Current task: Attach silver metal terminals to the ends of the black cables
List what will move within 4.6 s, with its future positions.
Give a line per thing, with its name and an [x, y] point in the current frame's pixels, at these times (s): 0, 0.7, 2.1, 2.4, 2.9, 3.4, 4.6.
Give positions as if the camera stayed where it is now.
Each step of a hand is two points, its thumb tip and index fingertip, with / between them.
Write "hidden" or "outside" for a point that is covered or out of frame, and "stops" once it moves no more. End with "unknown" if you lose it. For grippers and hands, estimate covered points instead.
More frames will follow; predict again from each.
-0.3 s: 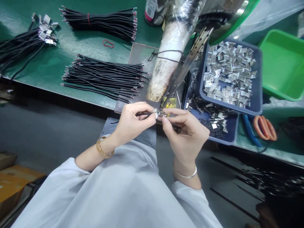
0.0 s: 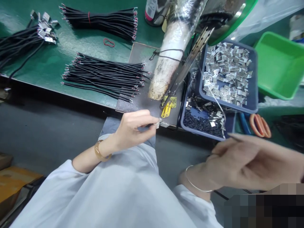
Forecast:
black cable: [142, 128] [141, 121] [124, 123] [140, 124] [142, 117] [144, 114] [140, 129]
silver metal terminal: [164, 125] [165, 121] [168, 124] [164, 122] [164, 115] [164, 110] [126, 98]
left hand: [155, 122]/[159, 128] [165, 126]/[159, 124] [158, 126]/[161, 132] [159, 124]/[161, 129] [159, 116]/[160, 122] [156, 110]/[159, 116] [151, 156]/[150, 164]

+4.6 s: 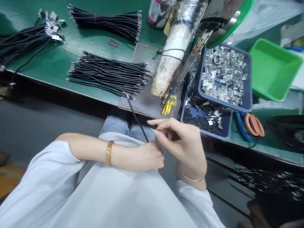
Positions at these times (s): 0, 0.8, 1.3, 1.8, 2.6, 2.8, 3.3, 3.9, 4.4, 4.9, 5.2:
black cable: [141, 127] [147, 127] [134, 117] [134, 117] [147, 119] [146, 121] [145, 114] [146, 108] [147, 106] stops
silver metal terminal: hidden hidden [219, 76] [255, 73] [165, 114] [163, 113] [165, 112] [166, 107] [167, 103] stops
left hand: [151, 152]/[150, 161] [158, 115]/[155, 116] [153, 120]/[148, 120] [158, 114]/[148, 116] [165, 119]/[165, 123] [167, 120]/[160, 125] [167, 116]/[161, 117] [165, 109]/[162, 111] [164, 105]/[162, 109] [162, 107]/[160, 113] [162, 106]/[163, 111]
right hand: [154, 129]/[160, 135] [175, 132]/[173, 136] [235, 63]/[231, 77] [248, 77]/[247, 85] [167, 116]/[166, 117] [165, 118]/[163, 120] [168, 119]/[169, 120] [165, 113]/[165, 117] [166, 110]/[166, 113] stops

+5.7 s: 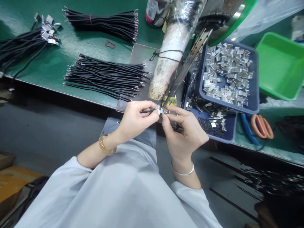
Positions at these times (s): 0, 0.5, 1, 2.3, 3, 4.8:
black cable: [145, 111] [145, 114] [143, 126] [141, 115] [146, 112] hidden
silver metal terminal: [164, 110] [163, 115] [171, 124] [164, 113] [165, 108] hidden
left hand: [159, 113]/[159, 118] [159, 116]/[159, 120] [171, 132]/[157, 129] [160, 116]/[159, 118] [158, 107]/[159, 114] unknown
right hand: [163, 114]/[164, 119] [165, 118]/[166, 123] [176, 120]/[179, 124] [167, 117]/[168, 118] [166, 112]/[165, 115] unknown

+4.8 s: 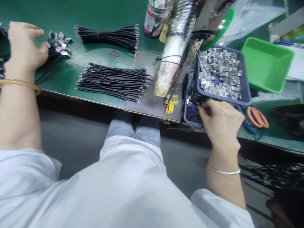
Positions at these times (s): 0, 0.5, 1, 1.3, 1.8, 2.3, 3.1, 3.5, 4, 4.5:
black cable: hidden [109, 97] [141, 114] [148, 115] [152, 116] [149, 119] [149, 116] [149, 117] [149, 120] [149, 116]
silver metal terminal: hidden hidden [205, 115] [179, 111] [179, 111] [171, 112] [169, 111] [170, 110] [167, 114] [170, 111]

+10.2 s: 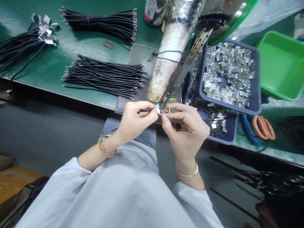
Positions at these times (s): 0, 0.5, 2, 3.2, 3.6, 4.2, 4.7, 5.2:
black cable: [143, 111] [143, 113] [135, 122] [141, 122] [144, 127] [145, 127] [138, 120] [142, 116]
silver metal terminal: [163, 110] [163, 112] [164, 117] [165, 116] [167, 116] [166, 118] [163, 120] [163, 112]
left hand: [159, 110]/[160, 117] [158, 112]/[162, 117] [155, 120]/[152, 124] [157, 121]/[156, 123] [157, 123]/[153, 130] [158, 127]/[156, 133] [156, 120]/[157, 123] [155, 111]/[156, 118]
right hand: [162, 115]/[162, 118] [163, 117]/[165, 123] [167, 122]/[169, 124] [201, 123]/[205, 127] [169, 119]/[162, 125] [163, 120]/[162, 130] [167, 124]/[170, 125] [164, 115]/[164, 118]

